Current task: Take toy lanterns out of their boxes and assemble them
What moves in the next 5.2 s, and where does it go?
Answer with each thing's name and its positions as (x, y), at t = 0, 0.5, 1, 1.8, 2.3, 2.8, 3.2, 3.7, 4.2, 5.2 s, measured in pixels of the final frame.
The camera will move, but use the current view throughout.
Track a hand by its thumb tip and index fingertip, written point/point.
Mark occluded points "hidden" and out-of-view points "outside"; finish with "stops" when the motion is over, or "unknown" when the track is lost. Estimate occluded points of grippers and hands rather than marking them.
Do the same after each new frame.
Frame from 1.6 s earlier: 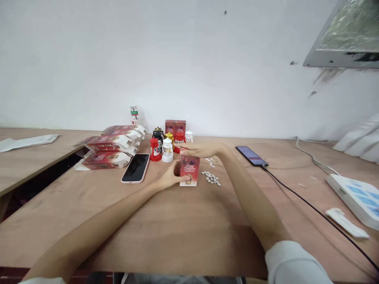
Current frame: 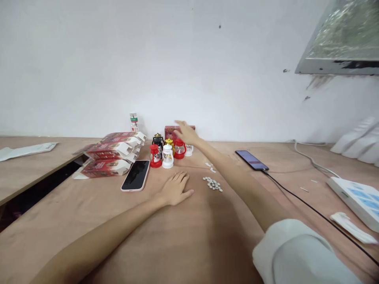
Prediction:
white toy lantern: (168, 157) (171, 158) (174, 167) (172, 164) (178, 167) (177, 168) (180, 172) (182, 178) (181, 177) (178, 172)
left hand: (193, 191)/(190, 177) (178, 167)/(187, 168) (182, 172)/(181, 166) (184, 174)/(174, 160) (186, 178)/(177, 159) (179, 176)/(179, 159) (176, 179)/(183, 161) (181, 181)/(189, 166) (181, 180)/(188, 167) (179, 176)/(181, 161)
right hand: (177, 131)/(176, 123) (176, 170)/(173, 169) (205, 195)/(201, 179) (186, 168)/(180, 164) (187, 165)/(183, 162) unknown

